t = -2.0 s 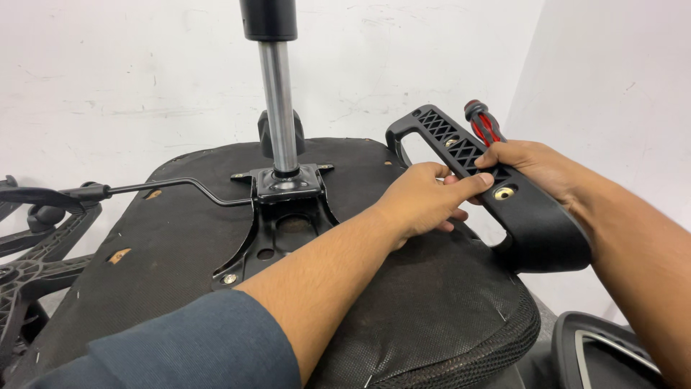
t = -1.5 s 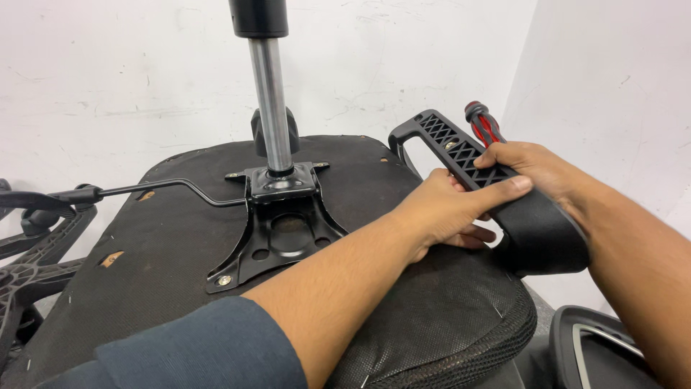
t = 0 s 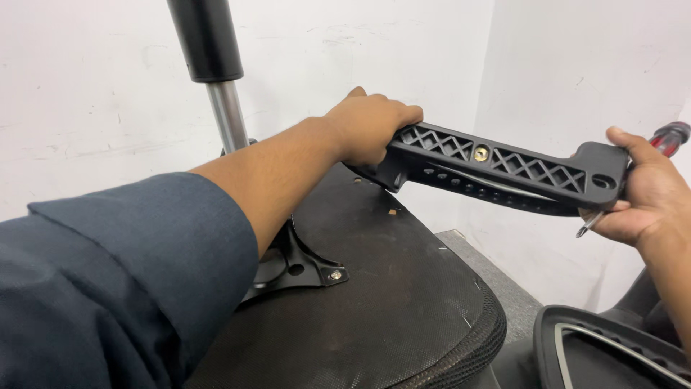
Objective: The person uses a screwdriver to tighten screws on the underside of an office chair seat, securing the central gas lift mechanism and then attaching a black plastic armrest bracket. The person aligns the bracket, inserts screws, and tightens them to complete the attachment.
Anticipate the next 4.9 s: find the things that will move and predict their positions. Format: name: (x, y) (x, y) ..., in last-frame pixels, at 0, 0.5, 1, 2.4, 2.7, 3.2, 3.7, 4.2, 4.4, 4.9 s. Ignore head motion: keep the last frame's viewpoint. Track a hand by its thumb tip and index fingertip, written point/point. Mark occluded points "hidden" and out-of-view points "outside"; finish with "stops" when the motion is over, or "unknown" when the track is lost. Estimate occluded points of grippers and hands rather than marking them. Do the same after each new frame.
black plastic armrest: (502, 165) (458, 168) (426, 157) (397, 177) (389, 181) (389, 190) (367, 176) (388, 200) (397, 210) (397, 210)
red and black screwdriver: (648, 157) (599, 203) (549, 186) (460, 177) (451, 174) (447, 186) (397, 192) (345, 193) (261, 201) (115, 263)
left hand: (379, 144)/(413, 133) (392, 153)/(371, 161) (428, 149)/(414, 147) (390, 167)/(387, 169) (389, 176)/(386, 192) (390, 191)/(377, 183) (379, 221)/(379, 203) (214, 230)/(229, 222) (105, 279)/(114, 287) outside
right hand: (628, 133)/(598, 148) (559, 166)/(539, 170) (524, 152)/(493, 158) (426, 173)/(431, 194) (417, 175)/(425, 195) (416, 189)/(427, 202) (388, 197)/(390, 189) (265, 173)/(294, 192) (145, 198)/(188, 211) (17, 293)/(63, 322)

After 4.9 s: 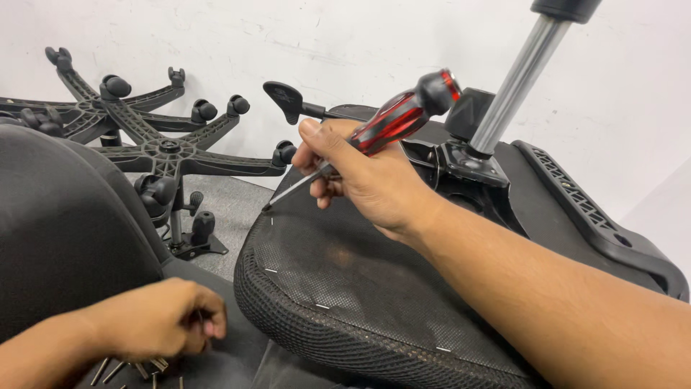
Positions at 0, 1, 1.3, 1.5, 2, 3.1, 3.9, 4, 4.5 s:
black plastic armrest: (594, 216) (594, 216) (594, 216) (594, 216) (594, 216) (626, 225) (598, 230) (595, 229) (571, 218)
red and black screwdriver: (367, 137) (509, 128) (619, 123) (680, 137) outside (658, 248) (622, 254) (618, 253) (602, 247)
silver screw: hidden (246, 200) (517, 101) (614, 126) (603, 172) (593, 215) (572, 231) (569, 230) (549, 213)
left hand: (204, 348)/(215, 338) (245, 199)/(226, 210) (515, 116)/(502, 116) (616, 137)/(599, 142) (602, 179)/(610, 166) (603, 215)/(596, 206) (581, 229)/(575, 225) (577, 229)/(572, 224) (556, 214)/(549, 209)
right hand: (307, 124)/(302, 165) (523, 62)/(471, 110) (607, 83)/(576, 97) (656, 100)/(621, 98) (645, 200)/(632, 199) (609, 251)/(600, 229) (582, 261)/(574, 241) (578, 260)/(569, 239) (565, 254)/(559, 233)

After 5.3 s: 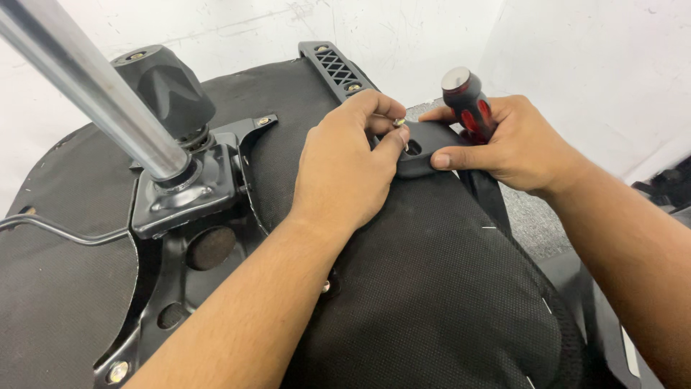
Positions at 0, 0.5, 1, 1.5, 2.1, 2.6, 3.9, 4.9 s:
black plastic armrest: (408, 136) (392, 114) (394, 114) (398, 111) (384, 115) (381, 110) (403, 124) (390, 117)
red and black screwdriver: (479, 123) (475, 128) (475, 128) (480, 125) (465, 115) (466, 115) (464, 114) (472, 116)
silver screw: (402, 128) (414, 139) hidden hidden hidden hidden hidden (417, 145)
left hand: (404, 130)/(399, 117) (414, 142)/(414, 126) (415, 137)/(413, 136) (419, 138)/(420, 134) (423, 152)/(418, 151) (415, 135)/(419, 122) (422, 138)/(410, 117) (406, 134)/(422, 137)

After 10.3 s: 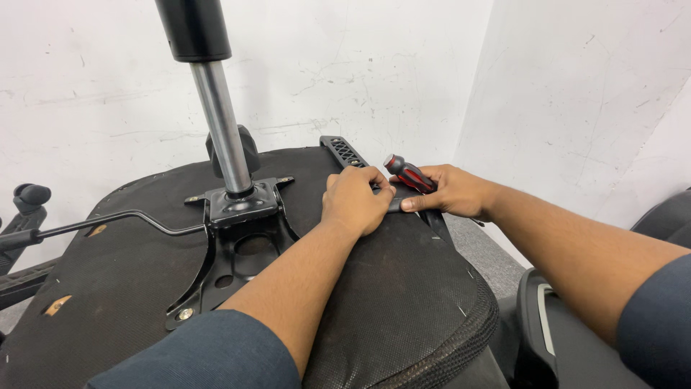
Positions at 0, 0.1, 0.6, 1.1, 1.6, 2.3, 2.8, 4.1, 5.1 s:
red and black screwdriver: (423, 184) (423, 182) (421, 178) (423, 178) (422, 174) (420, 172) (425, 97) (398, 109) (384, 110)
left hand: (393, 191)/(385, 193) (392, 191)/(386, 192) (393, 191)/(384, 192) (388, 186)/(385, 187) (389, 184)/(386, 189) (388, 188)/(382, 188) (369, 185)/(384, 182) (384, 181)/(388, 176) (385, 176)/(388, 172)
right hand: (404, 208)/(393, 189) (404, 208)/(397, 195) (406, 204)/(399, 193) (404, 203)/(392, 187) (403, 189)/(395, 182) (409, 173)/(398, 180) (429, 77)/(426, 83) (373, 114)/(398, 96) (371, 111)/(382, 102)

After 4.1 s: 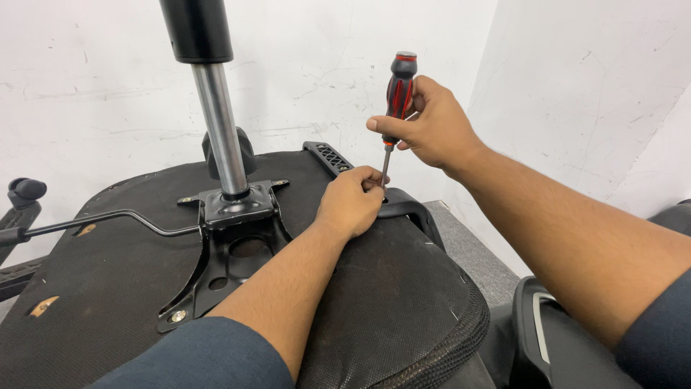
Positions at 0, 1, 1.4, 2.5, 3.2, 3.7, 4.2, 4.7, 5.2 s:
left hand: (380, 189)/(384, 184) (381, 184)/(384, 179) (380, 184)/(385, 182) (378, 184)/(382, 175) (381, 183)/(384, 174) (371, 183)/(378, 167) (381, 183)/(385, 174) (384, 183)/(386, 175) (373, 180)/(379, 156)
right hand: (371, 123)/(395, 106) (369, 120)/(380, 112) (376, 120)/(389, 85) (381, 108)/(385, 52) (377, 106)/(384, 52) (376, 113)/(380, 58) (389, 103)/(380, 56) (372, 110)/(379, 57) (378, 105)/(379, 55)

